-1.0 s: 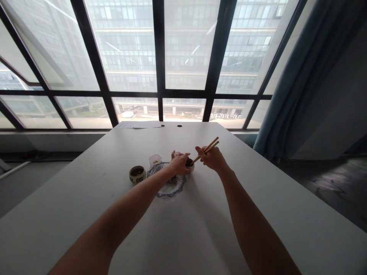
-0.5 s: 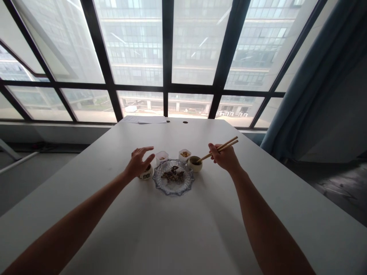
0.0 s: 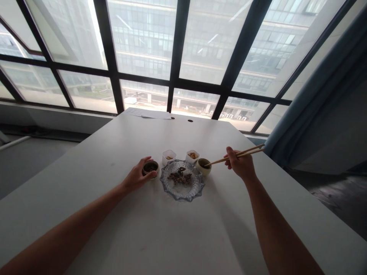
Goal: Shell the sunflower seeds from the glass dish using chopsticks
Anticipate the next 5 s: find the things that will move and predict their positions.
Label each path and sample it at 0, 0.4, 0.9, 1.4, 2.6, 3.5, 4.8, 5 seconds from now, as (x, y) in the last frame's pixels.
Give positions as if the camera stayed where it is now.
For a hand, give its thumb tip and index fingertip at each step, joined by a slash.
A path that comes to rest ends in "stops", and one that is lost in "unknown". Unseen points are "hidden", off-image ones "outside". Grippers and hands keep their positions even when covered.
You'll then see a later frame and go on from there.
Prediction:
pair of wooden chopsticks: (236, 156) (238, 155) (238, 156) (239, 154) (204, 169) (205, 168) (197, 174) (185, 165)
right hand: (226, 145)/(224, 158) (228, 146)/(226, 157) (224, 148)/(224, 160) (230, 142)/(229, 154) (191, 161)/(196, 173) (194, 158)/(196, 171) (181, 162)/(182, 172) (174, 159)/(176, 168)

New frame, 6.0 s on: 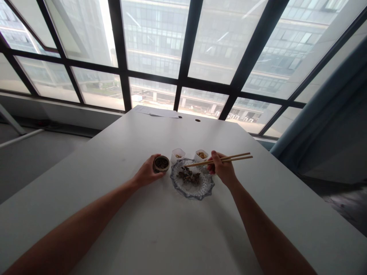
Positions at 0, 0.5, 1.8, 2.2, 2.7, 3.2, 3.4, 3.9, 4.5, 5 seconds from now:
pair of wooden chopsticks: (218, 160) (232, 159) (248, 153) (249, 153) (253, 152) (222, 163) (224, 161) (228, 157) (201, 171) (211, 169)
ceramic cup with black markings: (161, 164) (162, 164) (172, 167) (172, 167) (172, 167) (165, 165) stops
left hand: (164, 172)/(161, 156) (165, 171)/(161, 155) (215, 176)/(221, 158) (215, 174)/(218, 157) (198, 158)/(199, 149) (161, 163)/(157, 153) (164, 169)/(158, 154) (165, 171)/(162, 157) stops
right hand: (210, 151)/(209, 162) (223, 148)/(219, 159) (235, 145)/(237, 158) (241, 141)/(237, 156) (244, 141)/(235, 155) (210, 158)/(212, 168) (216, 151)/(215, 163) (225, 144)/(220, 156) (194, 162)/(189, 169) (198, 162)/(202, 174)

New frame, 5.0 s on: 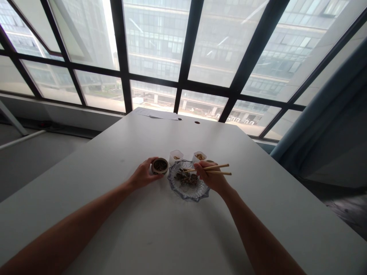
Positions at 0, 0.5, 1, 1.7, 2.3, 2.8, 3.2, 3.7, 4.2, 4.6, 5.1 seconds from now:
pair of wooden chopsticks: (208, 170) (217, 162) (206, 173) (210, 168) (208, 170) (215, 163) (227, 158) (247, 154) (256, 154) (248, 155) (240, 155)
ceramic cup with black markings: (160, 167) (159, 166) (159, 167) (160, 167) (160, 166) (160, 166) (160, 166) (169, 169) stops
left hand: (162, 175)/(160, 159) (162, 175)/(160, 159) (162, 175)/(160, 159) (162, 175)/(160, 159) (162, 174)/(160, 159) (163, 174)/(160, 159) (162, 171)/(157, 156) (187, 170)/(183, 151) (212, 173)/(212, 151) (212, 176)/(217, 154) (212, 174)/(215, 155)
right hand: (195, 163)/(199, 175) (214, 150)/(210, 161) (202, 161)/(194, 168) (200, 158)/(198, 170) (197, 163)/(198, 174) (209, 151)/(206, 164) (227, 145)/(224, 155) (251, 137)/(244, 153) (248, 141)/(239, 155) (238, 144)/(234, 157) (230, 147)/(230, 158)

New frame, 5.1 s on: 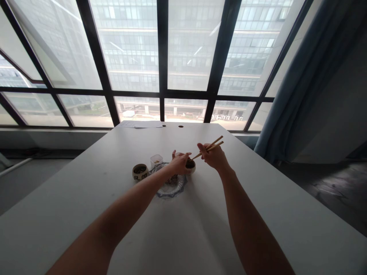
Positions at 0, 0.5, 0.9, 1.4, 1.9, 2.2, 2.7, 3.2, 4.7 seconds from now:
pair of wooden chopsticks: (208, 150) (193, 157) (188, 163) (193, 156) (177, 158) (181, 168) (192, 163) (169, 192) (189, 164)
ceramic cup with black markings: (140, 173) (140, 173) (134, 170) (133, 170) stops
left hand: (191, 172)/(193, 154) (147, 162)/(146, 155) (140, 174)/(138, 164) (143, 180)/(142, 166) stops
right hand: (198, 144)/(201, 154) (181, 154)/(187, 164) (176, 159)/(183, 169) (187, 146)/(188, 157) (166, 150)/(167, 160) (169, 163)/(175, 173) (188, 153)/(187, 163) (159, 189)/(162, 186) (182, 159)/(181, 166)

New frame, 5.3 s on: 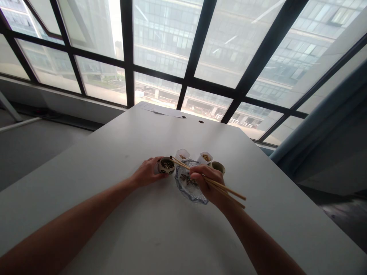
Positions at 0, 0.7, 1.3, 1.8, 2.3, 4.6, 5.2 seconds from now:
pair of wooden chopsticks: (208, 180) (217, 178) (225, 175) (228, 173) (202, 178) (228, 174) (221, 176)
right hand: (194, 174)/(191, 175) (206, 169)/(203, 178) (215, 164)/(210, 174) (225, 159)/(218, 170) (190, 172)/(189, 179) (215, 165)/(212, 175) (208, 167)/(206, 177)

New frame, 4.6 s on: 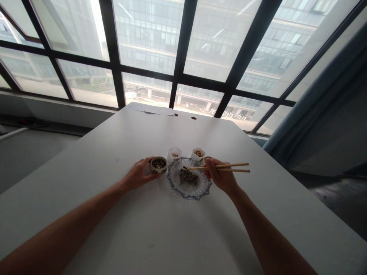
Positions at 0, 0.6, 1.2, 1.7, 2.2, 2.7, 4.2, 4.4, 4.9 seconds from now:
pair of wooden chopsticks: (218, 168) (212, 171) (240, 155) (253, 155) (246, 155) (251, 154) (222, 169) stops
plain pale green ceramic cup: (209, 160) (209, 160) (209, 160) (209, 164) (214, 167) (213, 166) (213, 160) stops
right hand: (205, 160)/(204, 170) (198, 163)/(198, 173) (235, 143)/(229, 154) (244, 144)/(239, 156) (233, 149)/(234, 160) (243, 144)/(237, 157) (206, 164)/(214, 177) (207, 163)/(215, 175) (206, 163)/(212, 174)

